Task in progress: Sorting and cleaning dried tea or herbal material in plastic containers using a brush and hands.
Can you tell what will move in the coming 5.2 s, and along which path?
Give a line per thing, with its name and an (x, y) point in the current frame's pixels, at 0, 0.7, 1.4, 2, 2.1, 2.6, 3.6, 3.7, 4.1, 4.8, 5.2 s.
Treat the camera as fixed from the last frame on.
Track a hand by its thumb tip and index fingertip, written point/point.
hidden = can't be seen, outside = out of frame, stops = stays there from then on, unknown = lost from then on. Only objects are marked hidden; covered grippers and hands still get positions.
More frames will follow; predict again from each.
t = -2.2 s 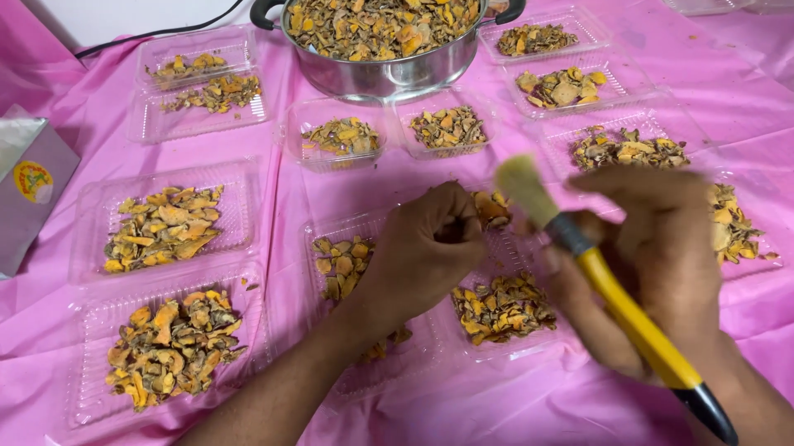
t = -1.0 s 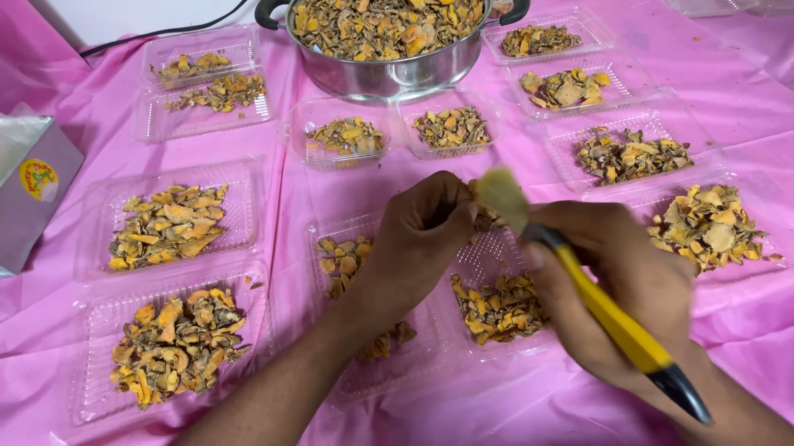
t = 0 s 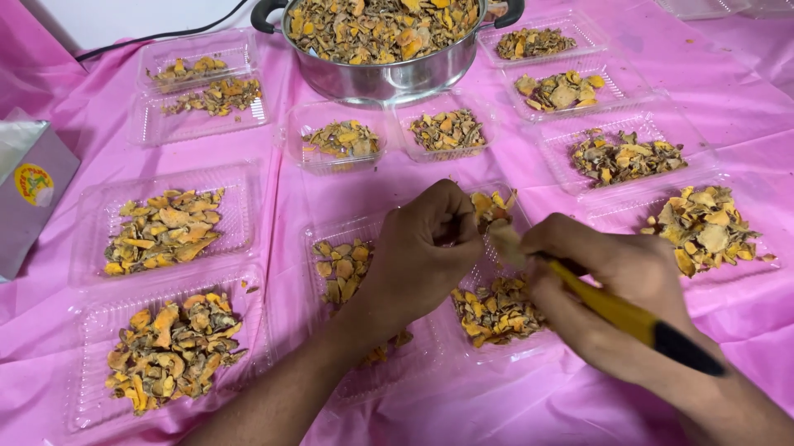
yellow-handled paintbrush: (591, 297) (592, 237) (625, 297) (606, 295) (588, 306) (592, 241) (583, 298) (580, 297) (588, 287) (593, 291) (631, 282)
pale dried root slice: (480, 223) (510, 223) (479, 221) (470, 210) (464, 203) (488, 217) hidden hidden hidden hidden hidden
left hand: (470, 238)/(456, 240) (484, 226)/(477, 242) (471, 241)/(472, 243) (476, 235)/(470, 240) (473, 224)/(461, 238) (473, 237)/(459, 242) (474, 238)/(471, 246) (481, 243)/(478, 251) (499, 261)/(500, 272) (489, 230)/(461, 252) (484, 221)/(462, 242)
right hand: (543, 256)/(523, 256) (520, 229)/(516, 218) (551, 266)/(554, 228) (539, 267)/(533, 243) (532, 274)/(522, 258) (532, 221)/(510, 218) (548, 312)/(541, 298) (549, 318)/(538, 294) (529, 299)/(540, 295) (538, 253)/(527, 229) (548, 235)/(550, 220)

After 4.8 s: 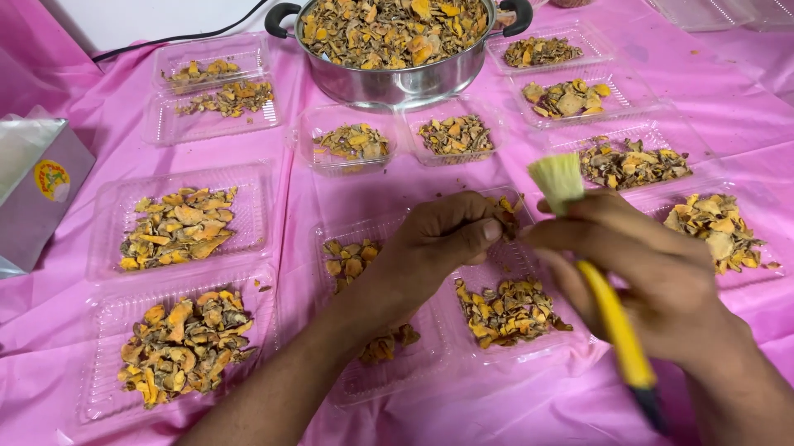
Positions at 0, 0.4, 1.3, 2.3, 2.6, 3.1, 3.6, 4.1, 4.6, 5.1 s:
yellow-handled paintbrush: (600, 290) (638, 282) (603, 281) (558, 253) (593, 252) (605, 259) (670, 267) (622, 280) (592, 249) (580, 214)
brown dried root slice: (506, 223) (503, 215) (488, 214) (499, 222) (511, 222) (516, 218) (505, 218) (495, 216) (508, 221) hidden
left hand: (500, 229)/(472, 251) (495, 221)/(472, 241) (483, 211)/(474, 230) (492, 220)/(498, 225) (504, 230)/(505, 235) (511, 234)/(517, 227) (490, 213)/(493, 227) (482, 207)/(495, 212) (501, 220)/(505, 225) (471, 227)/(474, 218)
right hand: (547, 253)/(537, 229) (557, 236)/(559, 221) (565, 262)/(539, 247) (501, 246)/(511, 213) (525, 224)/(517, 224) (525, 224)/(518, 237) (606, 230)/(622, 191) (567, 248)/(551, 241) (528, 225)/(514, 220) (541, 202)/(526, 198)

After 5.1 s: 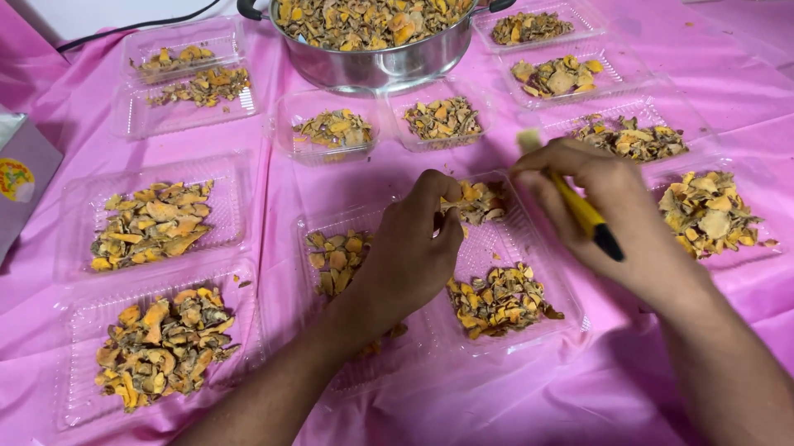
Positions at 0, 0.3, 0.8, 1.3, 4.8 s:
yellow-handled paintbrush: (571, 198) (591, 271) (526, 295) (573, 277) hidden
left hand: (457, 215)/(459, 206) (451, 237)/(443, 242) (448, 249)/(445, 251) (469, 258)/(474, 261) (516, 223)/(482, 247)
right hand: (529, 186)/(513, 182) (557, 278)/(533, 284) (490, 318)/(482, 320) (515, 301)/(514, 305) (699, 365)/(633, 305)

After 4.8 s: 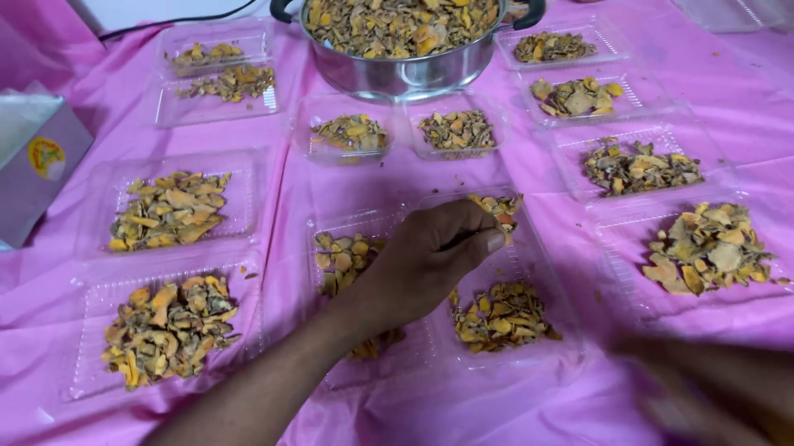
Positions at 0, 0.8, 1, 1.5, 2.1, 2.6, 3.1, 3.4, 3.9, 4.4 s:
yellow-handled paintbrush: hidden (548, 274) (601, 268) (570, 321) (538, 283) (573, 268) (585, 254) (568, 263) (570, 307) (557, 266)
orange dried root slice: hidden (480, 240) (470, 231) (470, 231) (480, 249) (489, 243) (504, 237) (494, 249) (461, 214) (480, 229)
left hand: (500, 237)/(467, 257) (466, 258)/(454, 263) (457, 247)/(438, 252) (456, 245)/(437, 250) (475, 253)/(479, 259) (478, 246)/(458, 260) (432, 210)/(433, 200) (486, 258)/(481, 266) (449, 223)/(441, 237) (470, 247)/(455, 251)
right hand: (676, 387)/(616, 325) (490, 250)/(495, 274) (560, 240)/(558, 192) (548, 312)/(511, 301) (498, 267)/(483, 239) (516, 258)/(505, 236) (517, 242)/(511, 234) (502, 255)/(494, 244) (525, 291)/(500, 292) (488, 246)/(481, 239)

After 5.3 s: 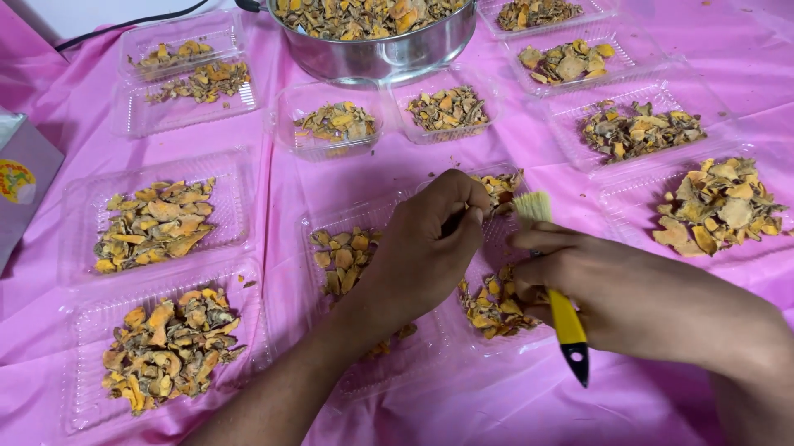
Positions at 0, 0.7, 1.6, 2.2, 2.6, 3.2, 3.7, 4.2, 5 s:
yellow-handled paintbrush: (557, 291) (607, 222) (582, 231) (588, 230) (570, 238) (648, 235) (626, 298) (627, 261) (583, 220)
thin orange dried root slice: hidden (525, 241) (508, 242) (515, 231) (504, 236) (488, 217) (477, 214) (478, 208) (505, 210)
left hand: (473, 217)/(483, 219) (517, 252)/(496, 268) (501, 250)/(488, 258) (502, 244)/(498, 255) (497, 247)/(481, 254) (478, 240)/(454, 239) (463, 219)/(457, 224) (469, 222)/(441, 230) (494, 235)/(486, 252)
right hand: (510, 322)/(518, 327) (532, 234)/(524, 232) (514, 244)/(511, 245) (524, 238)/(521, 240) (505, 238)/(505, 243) (588, 220)/(580, 153) (559, 243)/(546, 269) (559, 239)/(535, 223) (512, 230)/(511, 218)

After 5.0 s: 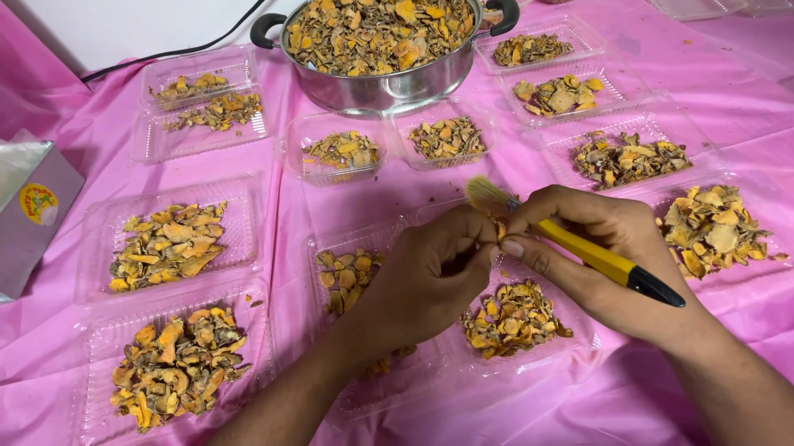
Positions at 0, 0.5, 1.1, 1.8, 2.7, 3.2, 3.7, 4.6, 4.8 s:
yellow-handled paintbrush: (571, 242) (571, 257) (610, 251) (639, 292) (532, 266) (506, 292) (562, 279) (591, 244) (571, 250)
thin orange dried root slice: (500, 232) (496, 250) (492, 248) (480, 233) hidden hidden hidden hidden hidden
left hand: (490, 254)/(482, 271) (487, 269)/(479, 270) (485, 283)/(470, 278) (473, 270)/(453, 262) (440, 242)/(434, 253) (444, 266)/(444, 254) (438, 256)/(442, 253) (503, 261)/(502, 271) (494, 258)/(488, 274)
right hand: (506, 250)/(506, 239) (502, 260)/(501, 255) (551, 226)/(542, 198) (586, 269)/(575, 233) (510, 289)/(477, 277) (469, 316)/(461, 315) (553, 310)/(499, 296) (518, 268)/(510, 248) (516, 259)/(510, 244)

